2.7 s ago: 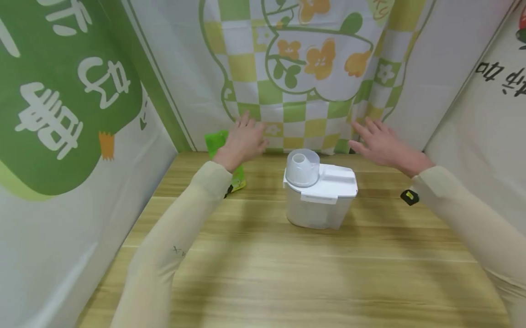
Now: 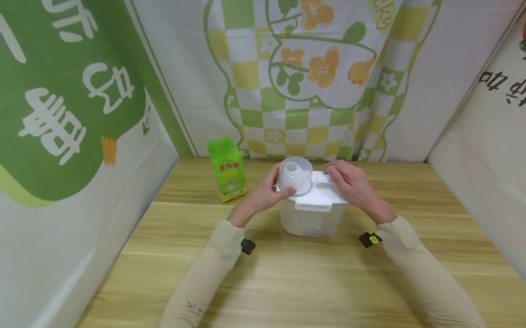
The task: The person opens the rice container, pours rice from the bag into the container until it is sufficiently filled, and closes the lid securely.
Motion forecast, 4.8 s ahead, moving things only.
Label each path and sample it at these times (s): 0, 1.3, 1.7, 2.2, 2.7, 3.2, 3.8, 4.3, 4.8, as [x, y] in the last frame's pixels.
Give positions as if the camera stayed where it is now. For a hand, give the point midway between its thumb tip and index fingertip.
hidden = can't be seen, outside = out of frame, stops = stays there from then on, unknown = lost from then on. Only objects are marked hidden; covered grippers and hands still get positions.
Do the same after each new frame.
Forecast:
left hand: [286, 175] [281, 178] [280, 181] [281, 187] [282, 187] [285, 182] [286, 181] [284, 179] [284, 177]
right hand: [319, 172] [323, 194] [324, 198] [334, 208] [326, 210] [328, 204] [326, 200] [323, 197] [321, 195]

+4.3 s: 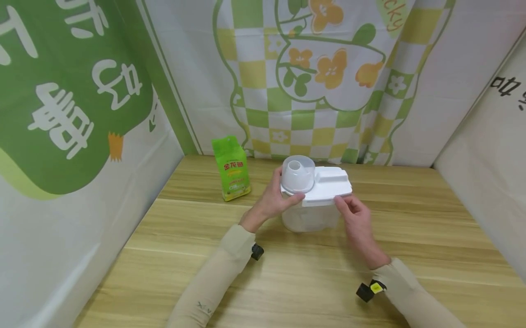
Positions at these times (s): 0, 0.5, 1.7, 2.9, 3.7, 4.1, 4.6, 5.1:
right hand: [328, 199] [326, 197] [326, 197] [328, 200] [334, 202] [340, 196] [343, 183] [336, 178]

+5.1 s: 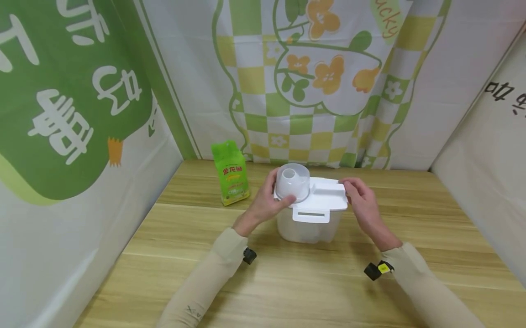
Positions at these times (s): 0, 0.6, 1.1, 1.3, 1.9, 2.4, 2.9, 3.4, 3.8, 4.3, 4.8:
clear plastic rice container with white lid: [310, 204] [306, 202] [301, 199] stops
left hand: [284, 181] [279, 174] [271, 170] stops
right hand: [334, 181] [333, 188] [329, 193] [327, 194] [323, 197] [321, 199] [322, 199] [321, 200] [322, 201] [323, 196] [325, 194]

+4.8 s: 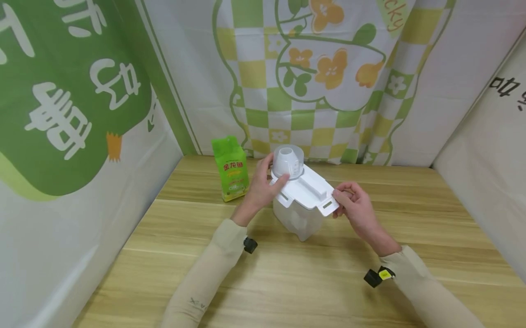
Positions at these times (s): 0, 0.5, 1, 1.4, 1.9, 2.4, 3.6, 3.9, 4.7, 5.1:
left hand: [275, 164] [272, 167] [275, 175] [276, 180] [287, 182] [294, 191] [290, 190] [288, 188] [288, 184] [288, 184]
right hand: [326, 191] [326, 187] [323, 184] [321, 187] [319, 193] [312, 199] [321, 190] [322, 189] [323, 194] [324, 196]

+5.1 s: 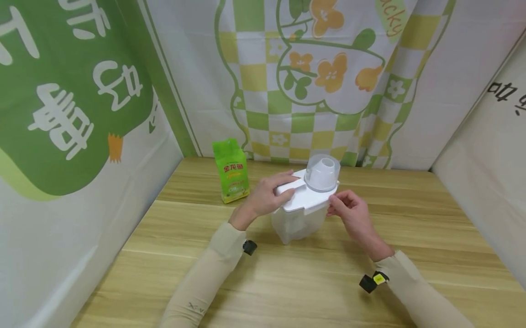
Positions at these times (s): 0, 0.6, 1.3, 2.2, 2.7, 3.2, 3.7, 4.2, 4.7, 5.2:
right hand: [323, 198] [323, 200] [323, 202] [322, 203] [323, 204] [321, 206] [320, 208] [327, 204] [334, 198] [330, 193]

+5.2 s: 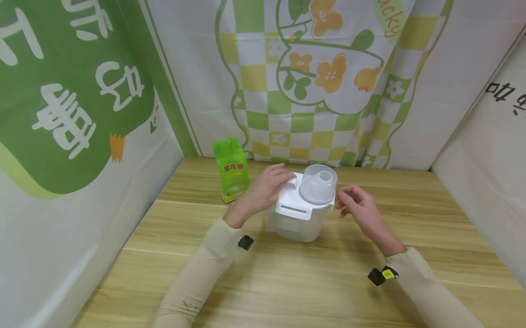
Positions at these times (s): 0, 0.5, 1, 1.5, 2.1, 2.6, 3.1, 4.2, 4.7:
left hand: [282, 180] [281, 177] [279, 171] [263, 172] [260, 181] [272, 190] [275, 190] stops

